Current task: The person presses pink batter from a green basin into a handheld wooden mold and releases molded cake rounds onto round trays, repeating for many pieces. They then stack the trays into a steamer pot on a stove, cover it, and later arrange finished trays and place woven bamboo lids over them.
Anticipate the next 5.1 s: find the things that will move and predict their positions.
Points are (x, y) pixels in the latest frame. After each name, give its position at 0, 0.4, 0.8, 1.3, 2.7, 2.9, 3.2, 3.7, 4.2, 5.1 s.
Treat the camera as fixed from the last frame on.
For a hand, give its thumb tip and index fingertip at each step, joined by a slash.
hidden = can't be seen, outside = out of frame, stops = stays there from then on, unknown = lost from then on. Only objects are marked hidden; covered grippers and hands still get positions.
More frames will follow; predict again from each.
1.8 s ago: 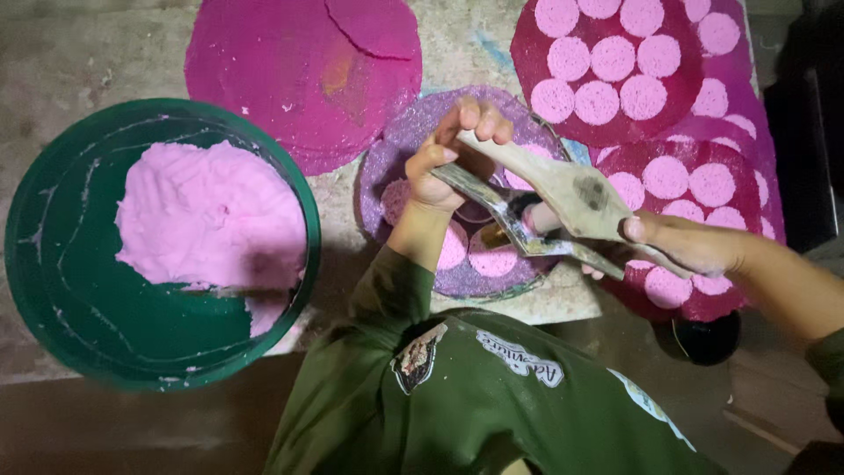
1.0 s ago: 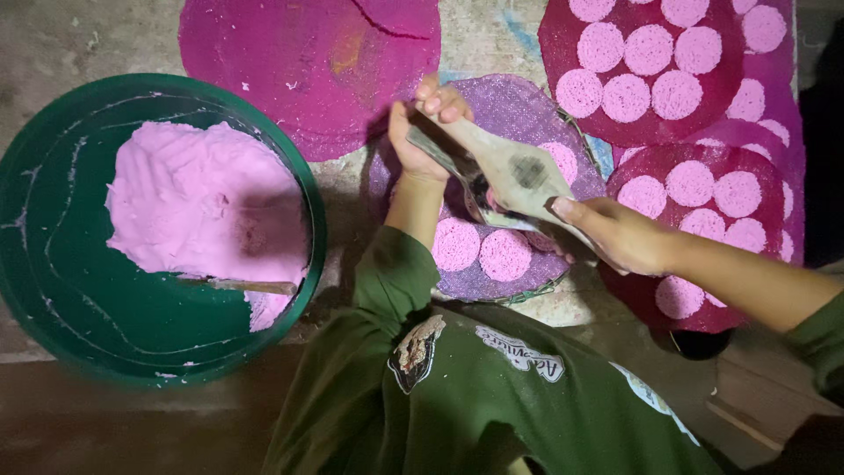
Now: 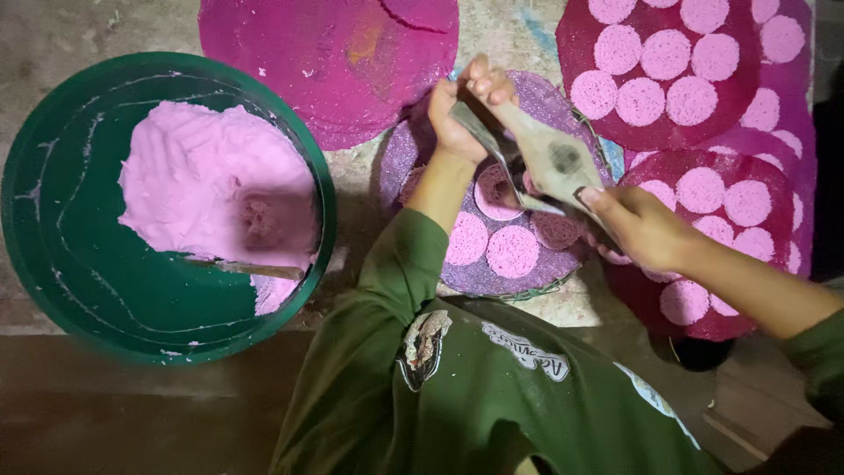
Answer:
wooden dough press with brass cylinder: (543, 161) (535, 150) (611, 170) (697, 217) (641, 194) (556, 178) (496, 178) (487, 179) (463, 168) (465, 153)
white ring mold: (500, 193) (500, 193) (500, 193) (495, 166) (458, 196) (458, 207) stops
left hand: (453, 79)/(469, 79) (452, 59)/(474, 61) (482, 183)/(484, 128) (480, 198)/(488, 109) (455, 222)/(458, 203) (449, 176)/(460, 126) (367, 104)/(410, 119) (383, 120)/(404, 139) (359, 101)/(382, 123) (355, 101)/(392, 83)
right hand: (586, 194)/(584, 233) (576, 187)/(572, 202) (644, 265)/(587, 214) (687, 300)/(647, 242) (649, 289)/(603, 249) (598, 251)/(557, 242) (545, 195)/(560, 238) (524, 196)/(550, 214) (502, 192)/(512, 191) (507, 188)/(507, 181)

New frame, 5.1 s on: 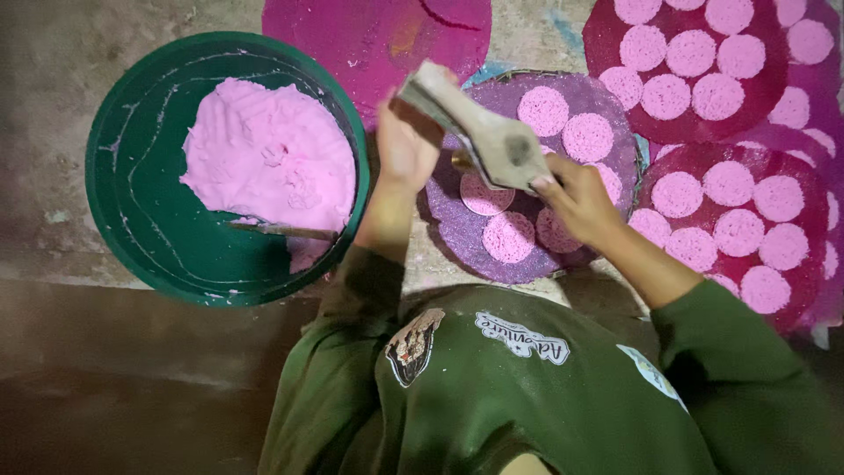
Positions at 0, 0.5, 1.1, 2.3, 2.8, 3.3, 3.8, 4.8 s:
wooden dough press with brass cylinder: (496, 145) (661, 151) (582, 193) (202, 194) (199, 196) (195, 190) (256, 194) (260, 180)
white ring mold: (487, 190) (484, 187) (476, 107) stops
narrow spatula: (282, 230) (282, 230) (282, 230) (282, 230) (293, 167) (367, 189) (329, 159) (299, 176)
left hand: (396, 94)/(431, 79) (475, 219)/(488, 146) (517, 216)/(553, 147) (245, 232)/(255, 220) (227, 188)/(200, 179) (228, 179)/(194, 169) (284, 205)/(248, 166) (298, 197)/(259, 157)
right hand: (535, 178)/(535, 176) (677, 234)/(627, 215) (612, 253)/(603, 240) (271, 92)/(210, 62) (324, 171)/(306, 156) (396, 189)/(376, 192) (327, 157)/(321, 150) (293, 177)/(274, 172)

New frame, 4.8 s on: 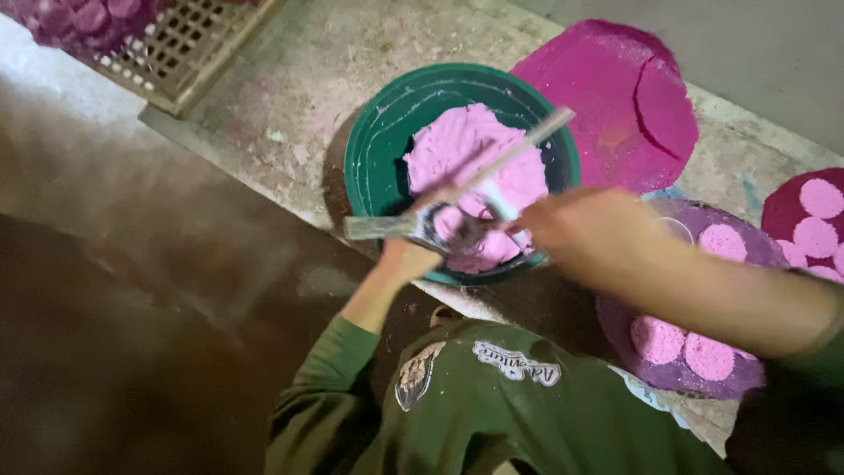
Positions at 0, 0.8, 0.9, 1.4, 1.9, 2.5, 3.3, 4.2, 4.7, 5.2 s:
wooden dough press with brass cylinder: (448, 211) (413, 171) (404, 159) (349, 139) (526, 244) (556, 314) (803, 410) (774, 417) (759, 403) (729, 373)
white ring mold: (670, 234) (670, 234) (670, 234) (670, 234) (670, 234) (670, 234) (670, 234) (670, 234) (670, 234) (612, 314)
purple round mesh mat with pink cakes: (696, 303) (696, 303) (696, 303) (696, 303) (696, 303) (696, 303) (648, 309) (645, 289) (674, 317) (675, 313)
narrow spatula: (498, 227) (465, 214) (458, 220) (463, 233) (455, 241) (445, 251) stops
round woven bamboo tray: hidden hidden hidden hidden hidden hidden (637, 305) (628, 289) (649, 309) hidden
left hand: (473, 240)/(457, 193) (442, 192)/(423, 156) (434, 181)/(410, 144) (378, 161)/(371, 155) (499, 280)/(508, 244) (536, 327)/(566, 306) (565, 272)/(556, 267) (555, 334)/(540, 324) (565, 343)/(550, 285) (587, 339)/(595, 275)
right hand: (540, 236)/(522, 223) (487, 233)/(470, 202) (496, 241)/(477, 212) (502, 254)/(479, 232) (603, 187)/(607, 116) (580, 366)/(614, 267) outside/(727, 439) outside/(713, 442) (697, 467)/(713, 437) (686, 454)/(701, 414)

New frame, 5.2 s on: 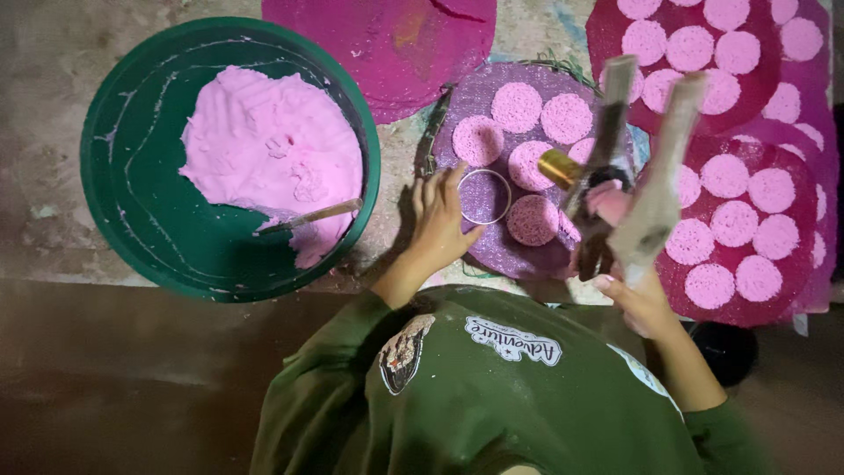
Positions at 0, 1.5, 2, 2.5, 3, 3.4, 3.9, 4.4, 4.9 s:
wooden dough press with brass cylinder: (617, 191) (500, 157) (514, 152) (486, 154) (600, 170) (509, 168) (508, 166) (540, 152) (618, 171)
left hand: (485, 226)/(459, 161) (402, 76)/(417, 89) (416, 85)/(433, 92) (392, 83)/(423, 87) (453, 207)/(462, 172) (414, 72)/(444, 102) (418, 99)/(453, 109) (440, 213)/(444, 168) (468, 223)/(443, 158)
right hand: (604, 285)/(609, 240) (539, 187)/(540, 188) (551, 180)/(565, 202) (530, 191)/(524, 181) (640, 243)/(587, 219) (547, 190)/(554, 216) (557, 196)/(552, 198) (579, 203)/(552, 221) (640, 231)/(587, 211)

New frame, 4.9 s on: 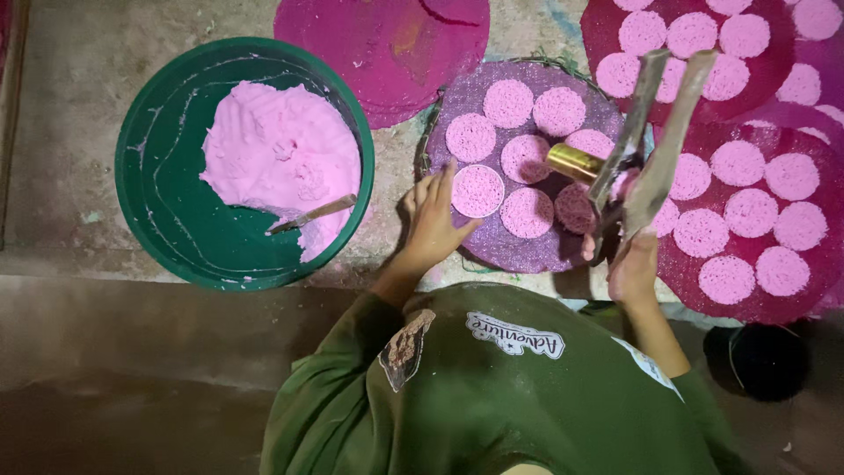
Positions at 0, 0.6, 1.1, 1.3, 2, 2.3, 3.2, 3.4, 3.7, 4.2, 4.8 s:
wooden dough press with brass cylinder: (630, 165) (586, 123) (358, 61) stops
white ring mold: (477, 191) (442, 195) (388, 270) (388, 263) stops
purple round mesh mat with pink cakes: (525, 166) (525, 166) (525, 166) (525, 166) (531, 172) (561, 165) (761, 159) stops
left hand: (478, 225)/(449, 160) (453, 235)/(407, 173) (400, 290)/(361, 239) (404, 267)/(385, 230) (428, 198)/(421, 197) (446, 152)/(443, 151) (542, 158)/(537, 133) (475, 232)/(468, 208) (394, 313)/(382, 295) (543, 281)/(524, 264) (700, 284)/(684, 264)
right hand: (655, 227)/(601, 209) (596, 192)/(579, 175) (359, 102)/(368, 87) (413, 83)/(413, 55) (615, 117)/(615, 106) (661, 117)/(658, 113) outside (843, 467)/outside outside outside outside

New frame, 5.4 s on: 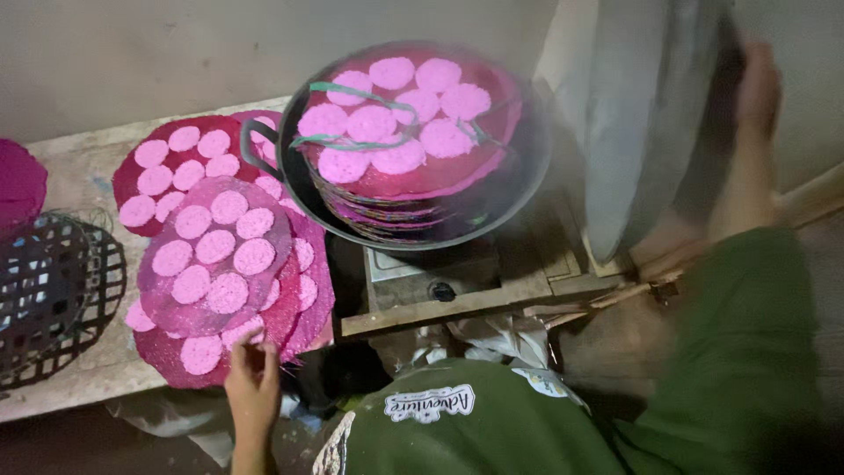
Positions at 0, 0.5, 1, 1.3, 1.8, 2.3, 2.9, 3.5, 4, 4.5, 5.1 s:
metal pot lid with red handle: (653, 112) (574, 151) (574, 154) (580, 146) (580, 146) (580, 146) (580, 146) (580, 146) hidden hidden hidden
stack of cake trays with green string handles: (402, 132) (402, 132) (402, 132) (402, 132) (408, 133) (410, 145) (399, 134) (401, 104) (99, 231) outside outside
left hand: (271, 346)/(258, 330) (235, 332)/(218, 313) (278, 238)/(274, 214) (353, 151)/(353, 135) (131, 155)/(145, 162) (140, 219)/(148, 220) (155, 157)/(165, 158) unknown
right hand: (751, 37)/(744, 41) (630, 113)/(625, 125) (617, 114)/(615, 137) (696, 159)/(696, 143) (643, 193)/(645, 187) (650, 91)/(648, 75) (485, 125)/(488, 128) outside unknown

